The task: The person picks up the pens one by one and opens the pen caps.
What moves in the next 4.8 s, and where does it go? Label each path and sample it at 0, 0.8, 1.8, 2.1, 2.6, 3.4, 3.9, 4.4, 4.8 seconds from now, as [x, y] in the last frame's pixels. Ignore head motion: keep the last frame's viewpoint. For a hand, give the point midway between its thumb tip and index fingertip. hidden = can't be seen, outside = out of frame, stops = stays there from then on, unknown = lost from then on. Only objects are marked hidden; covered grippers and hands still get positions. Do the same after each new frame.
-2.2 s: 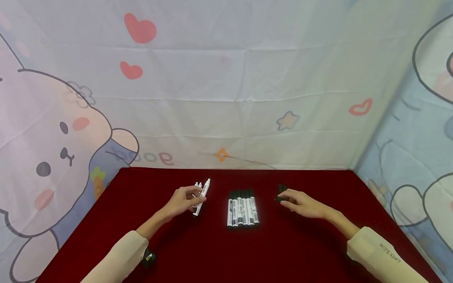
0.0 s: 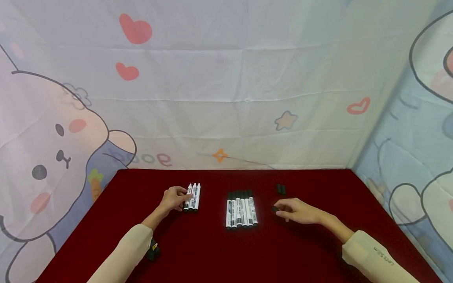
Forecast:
black pen cap: [275, 209] [281, 205] [286, 185] [288, 181] [287, 188] stops
white marker pen: [229, 214] [229, 214] [229, 214] [229, 214] [229, 214] [229, 213] [227, 213] [222, 213] [219, 212]
left hand: [191, 191] [192, 186] [216, 204] [223, 204] [225, 205] [228, 205] [226, 205] [223, 206] [220, 205]
right hand: [271, 208] [277, 204] [281, 184] [283, 180] [283, 185] [282, 185] [283, 184] [278, 195] [276, 199]

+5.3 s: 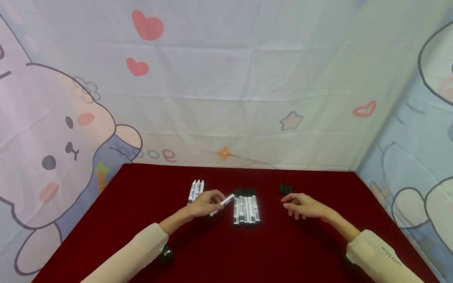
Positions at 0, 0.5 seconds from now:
black pen cap: [237, 192] [251, 207]
right hand: [278, 200] [269, 202]

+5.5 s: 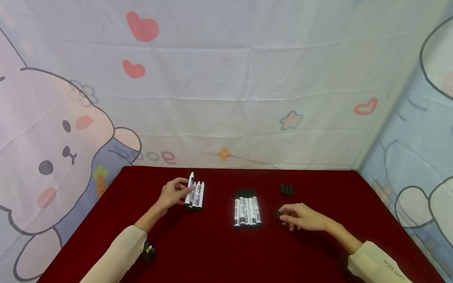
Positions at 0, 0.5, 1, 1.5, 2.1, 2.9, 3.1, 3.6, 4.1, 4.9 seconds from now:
black pen cap: [279, 214] [278, 216] [279, 216] [280, 219] [280, 218] [284, 212] [287, 207] [294, 195] [297, 187] [295, 190]
left hand: [192, 182] [191, 186] [190, 187] [190, 189] [190, 187] [205, 184] [212, 187] [226, 200] [232, 205] [235, 204]
right hand: [275, 213] [275, 214] [276, 215] [277, 217] [277, 216] [281, 209] [283, 205] [287, 192] [291, 185] [290, 185]

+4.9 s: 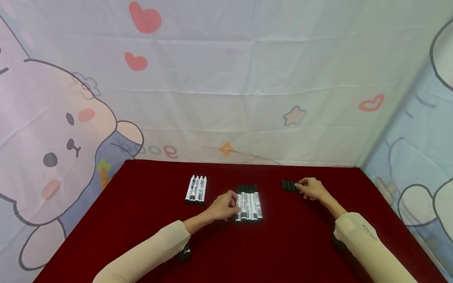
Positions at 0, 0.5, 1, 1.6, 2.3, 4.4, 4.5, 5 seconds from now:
white marker pen: [239, 208] [236, 208] [227, 208] [226, 206] [239, 211] [212, 204] [217, 205] [218, 206]
black pen cap: [239, 190] [238, 191] [236, 194] [244, 198] [258, 212] [301, 197] [293, 200] [285, 206]
left hand: [237, 200] [235, 200] [227, 204] [226, 202] [235, 204] [215, 202] [218, 203] [219, 206]
right hand: [292, 182] [294, 182] [289, 188] [281, 194] [258, 203] [291, 199] [288, 200] [279, 207]

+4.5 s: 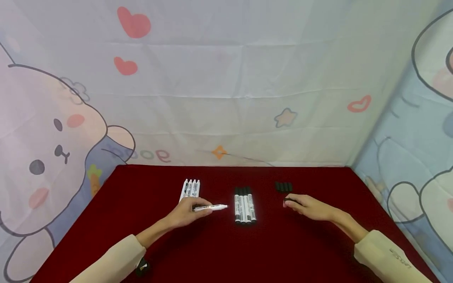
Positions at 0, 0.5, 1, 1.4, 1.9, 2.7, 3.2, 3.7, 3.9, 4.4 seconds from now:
white marker pen: [210, 208] [211, 209] [207, 208] [201, 202] [192, 192] [180, 189] [179, 192] [180, 194] [180, 193] [182, 187]
black pen cap: [286, 200] [278, 207] [275, 207] [272, 209] [270, 212] [268, 215] [271, 214] [269, 216] [270, 215] [275, 208]
left hand: [211, 206] [212, 209] [210, 204] [205, 197] [194, 185] [182, 181] [183, 185] [182, 186] [182, 186] [189, 184]
right hand: [281, 201] [272, 208] [269, 207] [268, 208] [266, 212] [264, 214] [267, 215] [265, 215] [266, 214] [270, 207]

